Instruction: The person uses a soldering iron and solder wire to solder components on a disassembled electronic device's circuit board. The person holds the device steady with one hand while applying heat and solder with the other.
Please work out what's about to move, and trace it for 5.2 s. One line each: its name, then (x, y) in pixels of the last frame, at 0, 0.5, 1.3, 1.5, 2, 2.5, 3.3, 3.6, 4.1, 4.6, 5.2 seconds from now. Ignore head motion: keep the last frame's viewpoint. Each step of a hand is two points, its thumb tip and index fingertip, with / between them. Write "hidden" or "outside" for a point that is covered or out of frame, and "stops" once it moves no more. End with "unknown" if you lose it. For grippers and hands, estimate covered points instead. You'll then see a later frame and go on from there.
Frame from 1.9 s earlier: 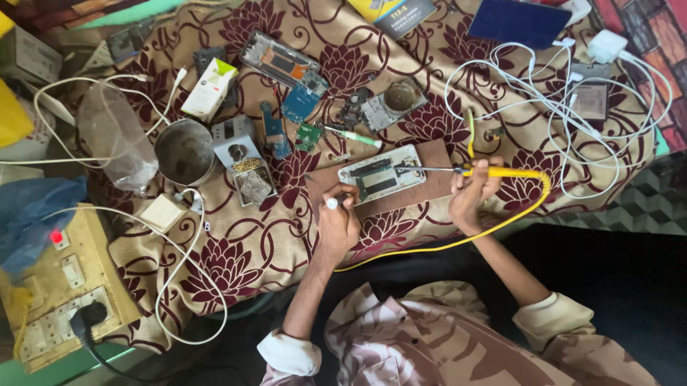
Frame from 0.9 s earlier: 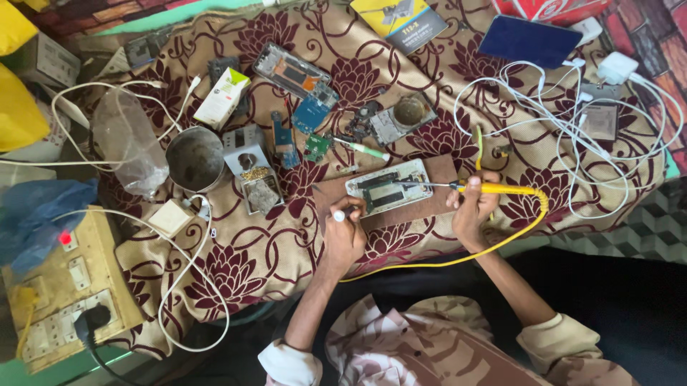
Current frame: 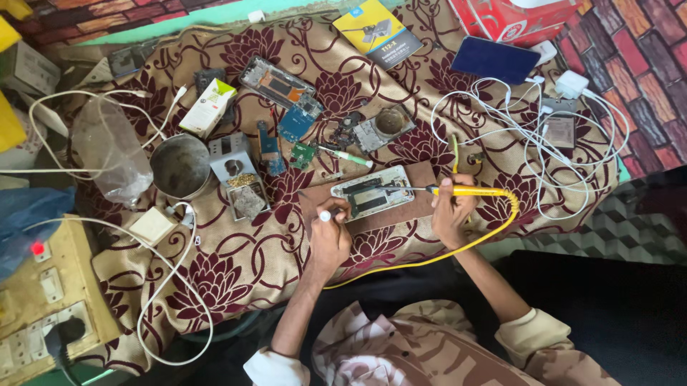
yellow soldering iron: (444, 190) (438, 168) (459, 174) (477, 154) (447, 121) (456, 145) (459, 193) (456, 189) (448, 190) (453, 188) (454, 188)
small screwdriver with white cap: (330, 214) (336, 214) (342, 221) (339, 220) (335, 217) stops
left hand: (337, 213)/(339, 202) (342, 215)/(347, 202) (351, 225)/(354, 214) (348, 221)/(348, 213) (341, 221)/(344, 211) (343, 218)/(344, 211) (347, 212)/(351, 205) (347, 208)/(352, 204) (344, 210)/(352, 208) (346, 210)/(349, 206) (346, 211)/(347, 204)
right hand: (444, 180)/(444, 186) (421, 162)/(425, 165) (451, 165)/(450, 173) (475, 139)/(468, 142) (425, 104)/(431, 112) (457, 125)/(448, 136) (463, 181)/(461, 187) (459, 179)/(458, 185) (451, 180)/(453, 187) (457, 179)/(456, 185) (458, 178)/(456, 185)

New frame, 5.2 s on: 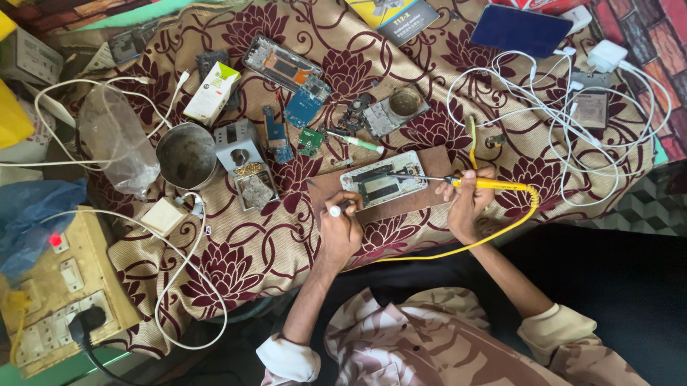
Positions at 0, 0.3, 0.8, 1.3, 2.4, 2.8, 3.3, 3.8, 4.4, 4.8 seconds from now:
yellow soldering iron: (465, 182) (462, 184) (451, 179) (474, 200) (502, 207) (498, 206) (516, 201) (507, 205) (497, 209) (490, 213)
small screwdriver with white cap: (339, 209) (340, 209) (340, 208) (362, 212) (369, 198) (388, 228) (399, 218) (385, 184) (382, 194) (365, 187)
left hand: (347, 205)/(348, 198) (348, 208)/(347, 196) (347, 207)/(348, 199) (364, 213)/(372, 205) (328, 217)/(355, 193) (372, 249)/(376, 221) (376, 242)/(388, 211) (387, 195)/(400, 188) (384, 202)/(388, 199) (365, 192)/(371, 187)
right hand: (469, 173)/(467, 179) (465, 173)/(467, 180) (446, 170)/(454, 179) (472, 192)/(475, 198) (508, 201)/(507, 205) (507, 202)/(507, 204) (528, 200)/(526, 201) (520, 204)/(516, 201) (511, 213)/(504, 206) (504, 208)/(496, 211)

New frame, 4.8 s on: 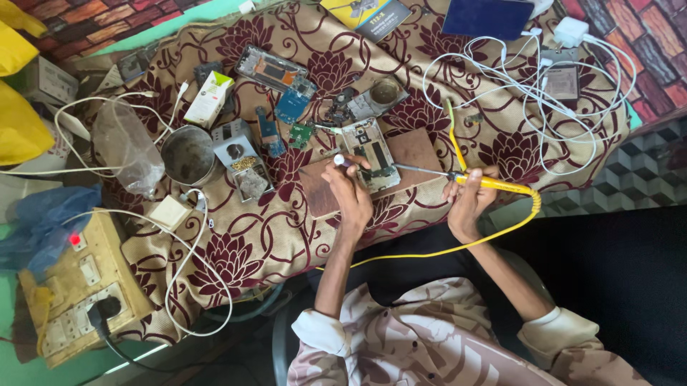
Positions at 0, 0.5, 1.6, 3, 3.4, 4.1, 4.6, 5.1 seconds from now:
small screwdriver with white cap: (347, 163) (351, 162) (351, 177) (357, 160) (353, 170) (342, 164) (377, 171) (367, 178)
left hand: (348, 168)/(352, 163) (355, 170)/(357, 165) (350, 175)/(352, 173) (352, 169)/(362, 158) (348, 180)/(354, 168) (348, 167)/(346, 166) (376, 181)/(376, 160) (358, 181)/(359, 162)
right hand: (476, 172)/(471, 177) (472, 165)/(464, 175) (469, 165)/(466, 174) (460, 173)/(459, 180) (461, 174)/(460, 180) (463, 174)/(459, 180) (480, 167)/(476, 169) (483, 170)/(478, 170)

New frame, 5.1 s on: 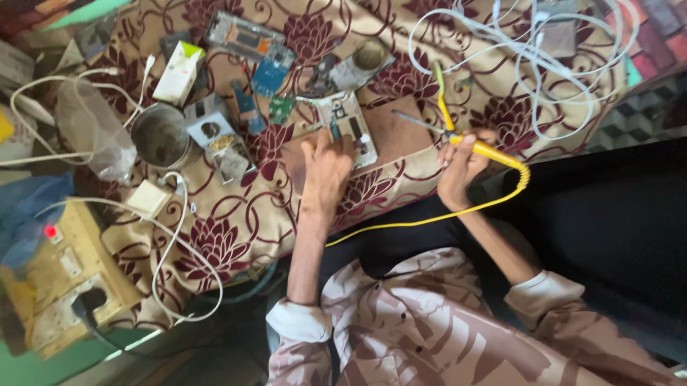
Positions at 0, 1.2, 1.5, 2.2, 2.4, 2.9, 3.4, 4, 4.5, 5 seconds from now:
yellow soldering iron: (459, 140) (442, 145) (434, 143) (426, 142) (425, 144) (427, 144) (427, 147) (428, 144) stops
small screwdriver with white cap: (352, 152) (308, 131) (316, 139) (323, 138) (317, 135) (315, 143) (312, 139) (315, 137) stops
left hand: (342, 155)/(343, 135) (321, 128)/(315, 123) (330, 135)/(332, 134) (326, 135)/(332, 133) (322, 132)/(328, 130) (318, 142)/(327, 139) (318, 140)/(325, 134) (319, 142)/(324, 130) (319, 147)/(328, 129) (323, 145)/(330, 132)
right hand: (473, 137)/(467, 138) (448, 144)/(446, 137) (445, 137)/(438, 136) (433, 138)/(429, 132) (433, 143)/(429, 134) (435, 141)/(429, 134) (432, 149)/(427, 140) (435, 137)/(429, 140) (435, 126)/(430, 135) (433, 127)/(427, 135)

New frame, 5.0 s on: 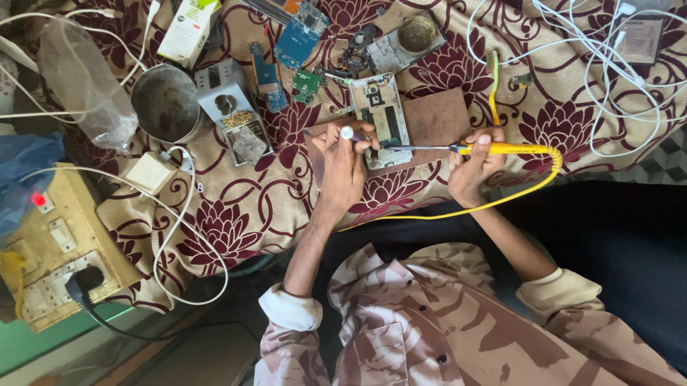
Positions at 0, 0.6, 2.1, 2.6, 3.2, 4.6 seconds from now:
yellow soldering iron: (472, 149) (472, 150) (468, 151) (464, 151) (507, 58) (467, 19)
left hand: (357, 144)/(368, 130) (360, 142)/(367, 128) (366, 142)/(374, 133) stops
right hand: (485, 138)/(474, 143) (485, 136)/(475, 142) (480, 138)/(470, 143) (468, 136)/(463, 140) (516, 43)/(510, 55) (462, 0)/(464, 17)

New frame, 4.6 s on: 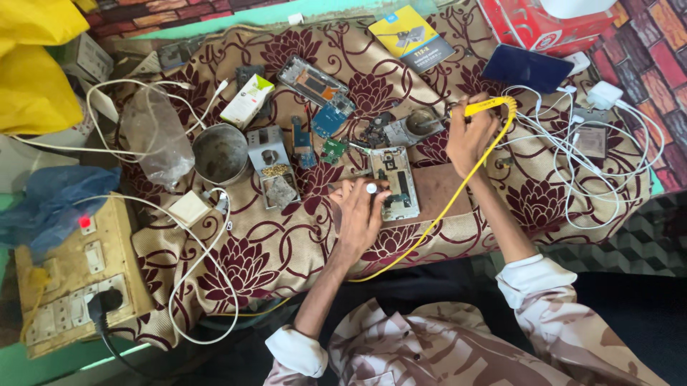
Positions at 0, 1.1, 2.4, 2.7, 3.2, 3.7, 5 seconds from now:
yellow soldering iron: (464, 112) (499, 198) (473, 206) stops
right hand: (460, 99)/(462, 110) (505, 203)/(500, 190) (483, 200)/(473, 201) (482, 202)/(475, 204) (487, 203)/(480, 207) (486, 201)/(481, 206) (485, 196)/(477, 202)

